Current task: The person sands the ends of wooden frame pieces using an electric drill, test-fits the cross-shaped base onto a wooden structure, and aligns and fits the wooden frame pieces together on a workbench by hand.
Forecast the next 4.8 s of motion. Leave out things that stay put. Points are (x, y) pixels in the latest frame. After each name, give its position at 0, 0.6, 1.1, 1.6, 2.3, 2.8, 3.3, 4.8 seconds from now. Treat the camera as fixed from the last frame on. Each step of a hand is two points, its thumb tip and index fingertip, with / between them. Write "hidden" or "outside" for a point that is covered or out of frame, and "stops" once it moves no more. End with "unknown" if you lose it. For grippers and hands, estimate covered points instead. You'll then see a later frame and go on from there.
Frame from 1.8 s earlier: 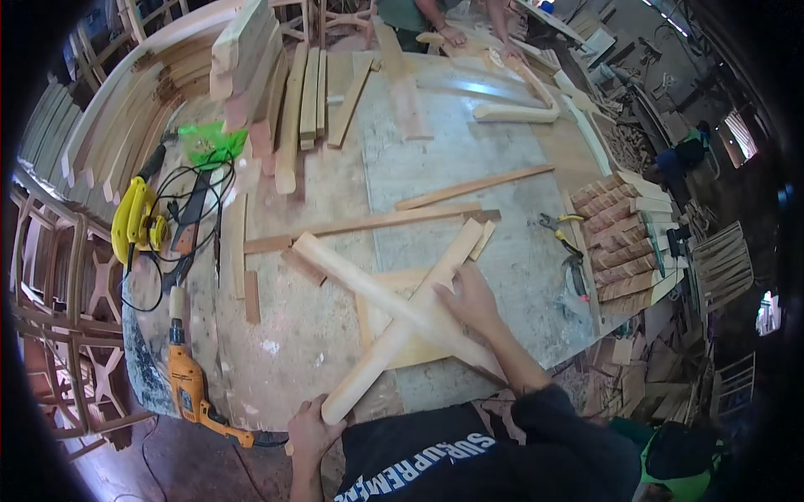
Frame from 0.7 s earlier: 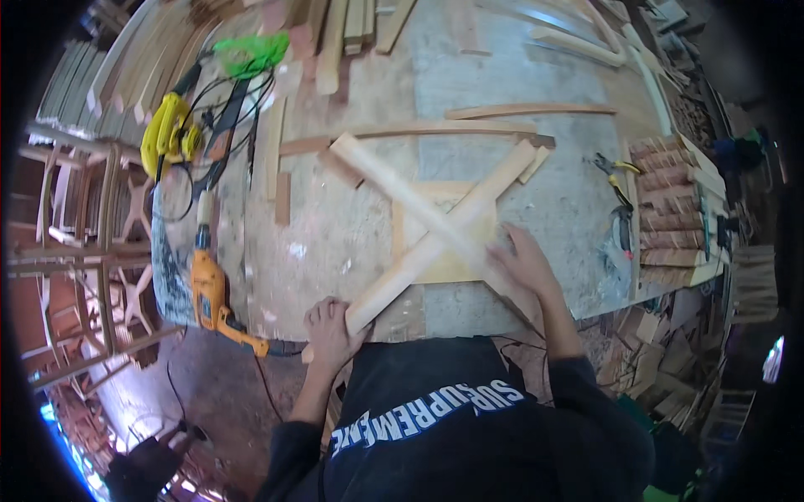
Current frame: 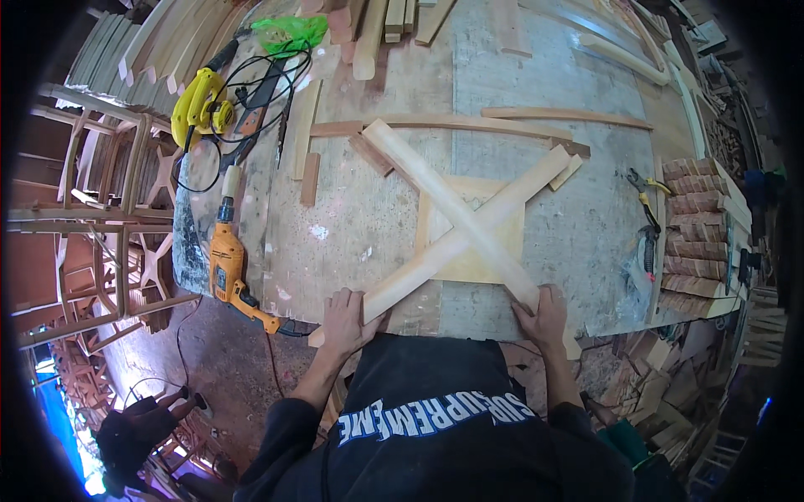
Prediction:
X-shaped wooden base with square center panel: (469, 227) (471, 225) (466, 230) (507, 199) (461, 208) (452, 249) (430, 278) (436, 263)
left hand: (379, 319)/(361, 295) (373, 324)/(355, 301) (385, 309)/(368, 290) (385, 286)/(362, 238) (364, 209)/(380, 165) (389, 336)/(407, 303) (360, 310)/(397, 303) (374, 335)/(357, 307)
right hand: (519, 305)/(539, 289) (526, 312)/(545, 293) (525, 316)/(536, 300) (548, 305)/(566, 270) (586, 309)/(602, 235) (506, 344)/(524, 316) (447, 403)/(443, 373) (489, 331)/(498, 303)

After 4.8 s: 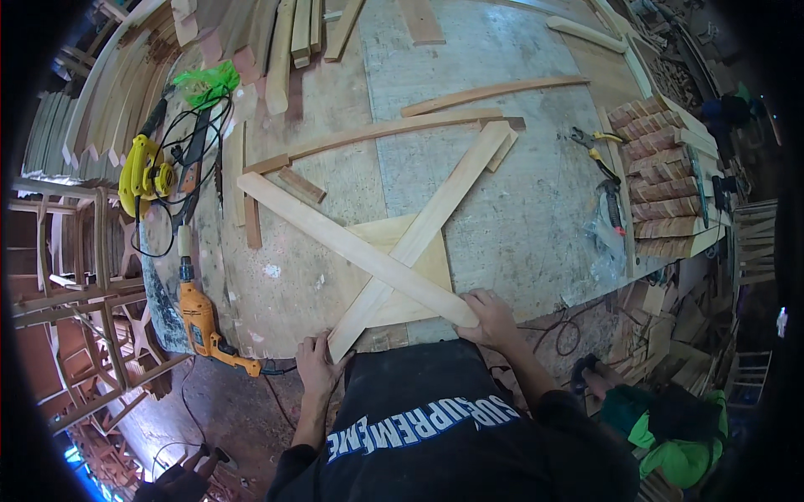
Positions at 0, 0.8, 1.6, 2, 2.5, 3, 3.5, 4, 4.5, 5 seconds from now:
X-shaped wooden base with square center panel: (392, 272) (397, 266) (392, 266) (380, 266) (381, 258) (381, 272) (383, 271) (382, 268) (384, 268) (373, 267)
right hand: (461, 327)/(463, 298) (442, 194)/(476, 166) (452, 137)/(493, 117) (439, 165)/(482, 151) (432, 158)/(474, 141) (437, 175)/(478, 160) (435, 174)/(476, 157) (435, 171)/(478, 153) (440, 133)/(475, 111) (457, 117)/(485, 98)

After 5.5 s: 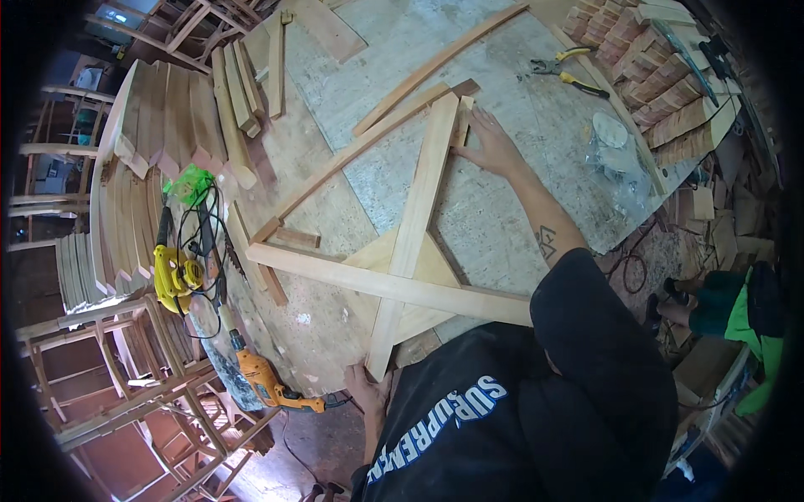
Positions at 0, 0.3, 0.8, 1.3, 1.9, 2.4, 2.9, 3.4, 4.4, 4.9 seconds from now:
X-shaped wooden base with square center panel: (397, 289) (397, 287) (407, 279) (425, 286) (431, 276) (437, 279) (409, 287) (388, 284) (393, 327) (430, 204)
left hand: (389, 371)/(366, 358) (392, 369)/(366, 357) (398, 364)/(372, 353) (405, 367)/(382, 354) (316, 243)/(279, 249) (323, 242)/(289, 241) (313, 254)/(285, 244) (307, 258)/(278, 244) (295, 252)/(258, 253) (443, 175)/(413, 147)
right hand: (458, 149)/(470, 111) (458, 149)/(468, 110) (461, 98)/(473, 57) (442, 123)/(446, 87) (455, 110)/(450, 81) (460, 112)/(456, 81) (453, 95)/(468, 77) (459, 86)/(476, 69) (503, 85)/(507, 74) (488, 89)/(494, 77)

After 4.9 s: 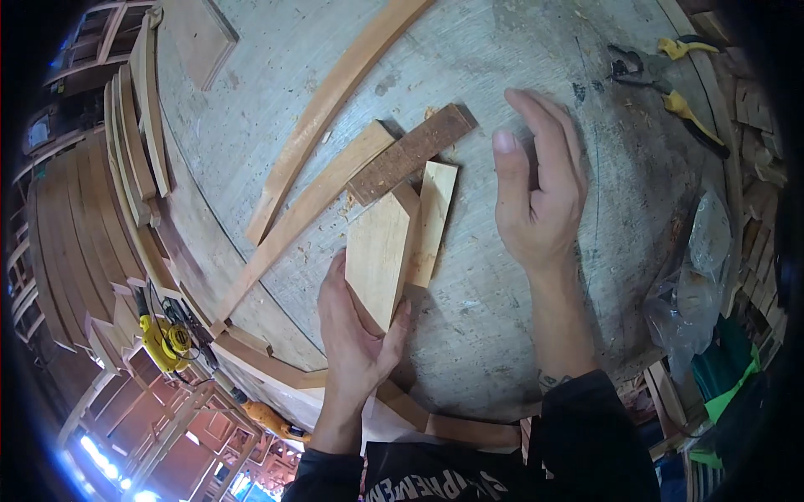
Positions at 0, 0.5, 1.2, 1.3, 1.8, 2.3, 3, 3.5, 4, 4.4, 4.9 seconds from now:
X-shaped wooden base with square center panel: (367, 414) (372, 420) (372, 436) (372, 432) (372, 417) (373, 416) (371, 457) (350, 425) (329, 405) (329, 413) (365, 426)
left hand: (401, 306)/(346, 256) (400, 303)/(345, 250) (397, 298)/(348, 252) (399, 293)/(352, 248) (403, 276)/(346, 216) (402, 270)/(348, 209) (412, 285)/(313, 240) (414, 319)/(362, 272) (415, 347)/(376, 290) (411, 347)/(368, 289) (389, 307)/(324, 260)
right hand: (498, 135)/(517, 96) (492, 134)/(493, 107) (422, 248)/(453, 203) (421, 244)/(453, 197) (434, 266)/(456, 211) (459, 271)/(473, 229) (464, 269)/(480, 225) (476, 280)/(484, 242) (479, 294)/(494, 250) (475, 291)/(487, 250) (428, 270)/(434, 243)

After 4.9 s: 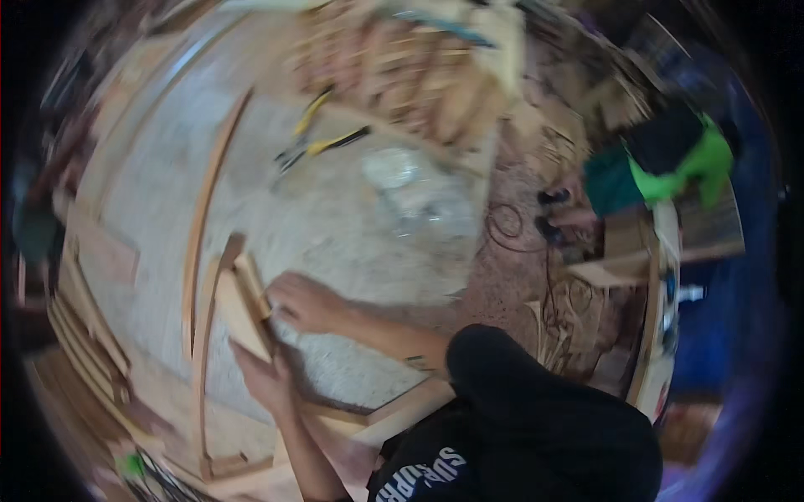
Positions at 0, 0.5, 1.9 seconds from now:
X-shaped wooden base with square center panel: (337, 454) (317, 423) (327, 447)
left hand: (282, 346)/(235, 337) (269, 325)/(228, 309) (290, 336)/(262, 344)
right hand: (287, 311)/(279, 293) (395, 365)/(390, 352) (370, 141)/(323, 111)

